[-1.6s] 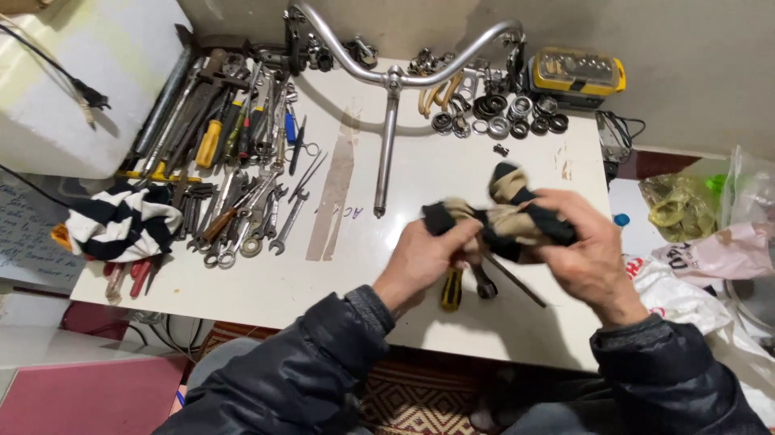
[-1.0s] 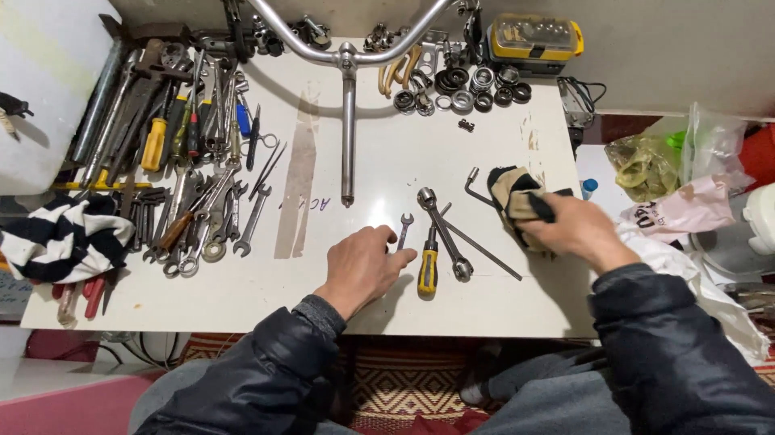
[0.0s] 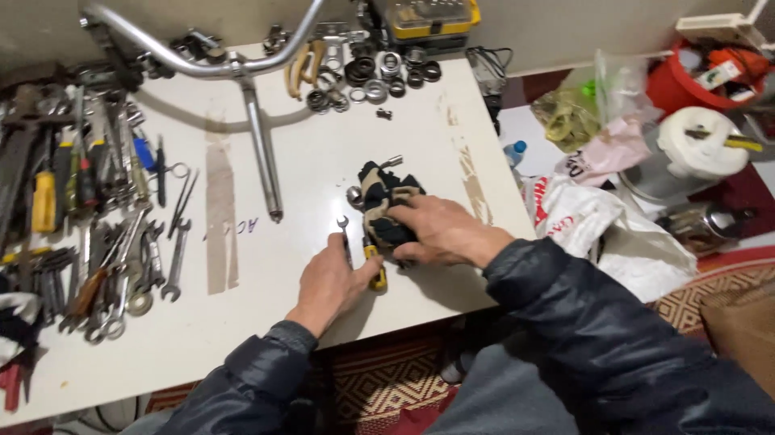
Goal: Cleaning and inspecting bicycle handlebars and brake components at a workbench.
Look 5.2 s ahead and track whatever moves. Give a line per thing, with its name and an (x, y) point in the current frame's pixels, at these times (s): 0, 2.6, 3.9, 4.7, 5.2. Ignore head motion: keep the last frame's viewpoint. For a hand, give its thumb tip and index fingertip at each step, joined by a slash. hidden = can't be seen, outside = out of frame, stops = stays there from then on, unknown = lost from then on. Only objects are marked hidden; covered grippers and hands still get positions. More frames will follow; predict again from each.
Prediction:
black and beige striped rag: (390, 205) (381, 220) (381, 220) (364, 224) (405, 175)
black brake master cylinder with silver lever: hidden (604, 273) (438, 203) (237, 235) (241, 231)
left hand: (389, 259)/(347, 248) outside (348, 219)/(432, 194) (179, 215)/(239, 215) (192, 224)/(229, 212)
right hand: (392, 258)/(390, 216) (612, 306)/(614, 313) (530, 331)/(490, 308) (371, 267)/(373, 202) (416, 168)/(416, 154)

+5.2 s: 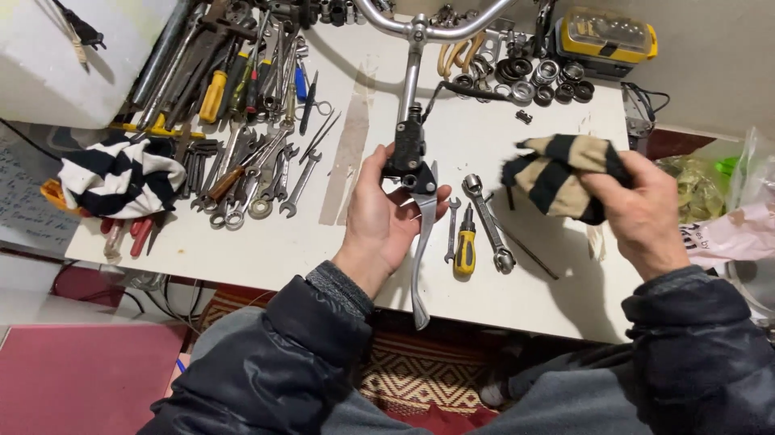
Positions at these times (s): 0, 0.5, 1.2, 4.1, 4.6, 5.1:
black and beige striped rag: (567, 176) (516, 167) (523, 158) (514, 211) (531, 206) (547, 202)
black brake master cylinder with silver lever: (414, 172) (469, 187) (477, 227) (477, 197) (489, 208) (484, 211)
left hand: (383, 150)/(407, 151) (463, 166)/(472, 148) (490, 174)/(486, 155) (504, 197)/(493, 179) (511, 201)/(504, 185) (488, 183)/(490, 175)
right hand: (587, 172)/(587, 160) (525, 190)/(535, 171) (513, 175)/(522, 149) (511, 178)/(544, 203) unknown

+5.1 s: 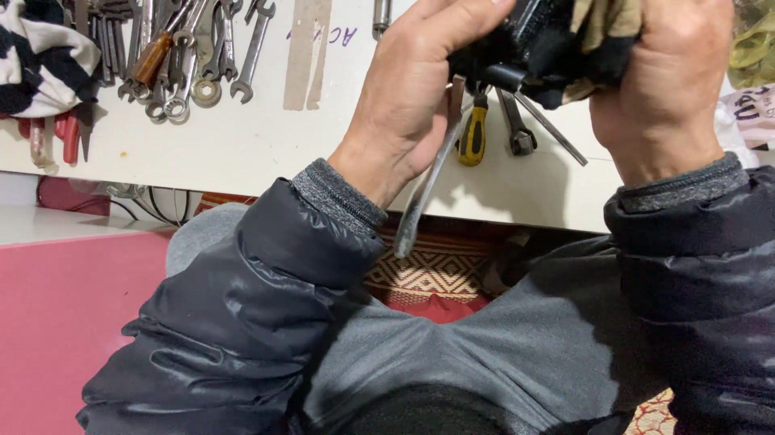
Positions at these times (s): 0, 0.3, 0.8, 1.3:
black and beige striped rag: (596, 46) (580, 43) (577, 39) (554, 57)
black brake master cylinder with silver lever: (496, 60) (472, 65) (439, 55) (447, 76)
left hand: (507, 5)/outside outside/(477, 8) outside outside/(482, 8)
right hand: outside/(667, 13) outside outside/(685, 7) (506, 58)/(523, 39)

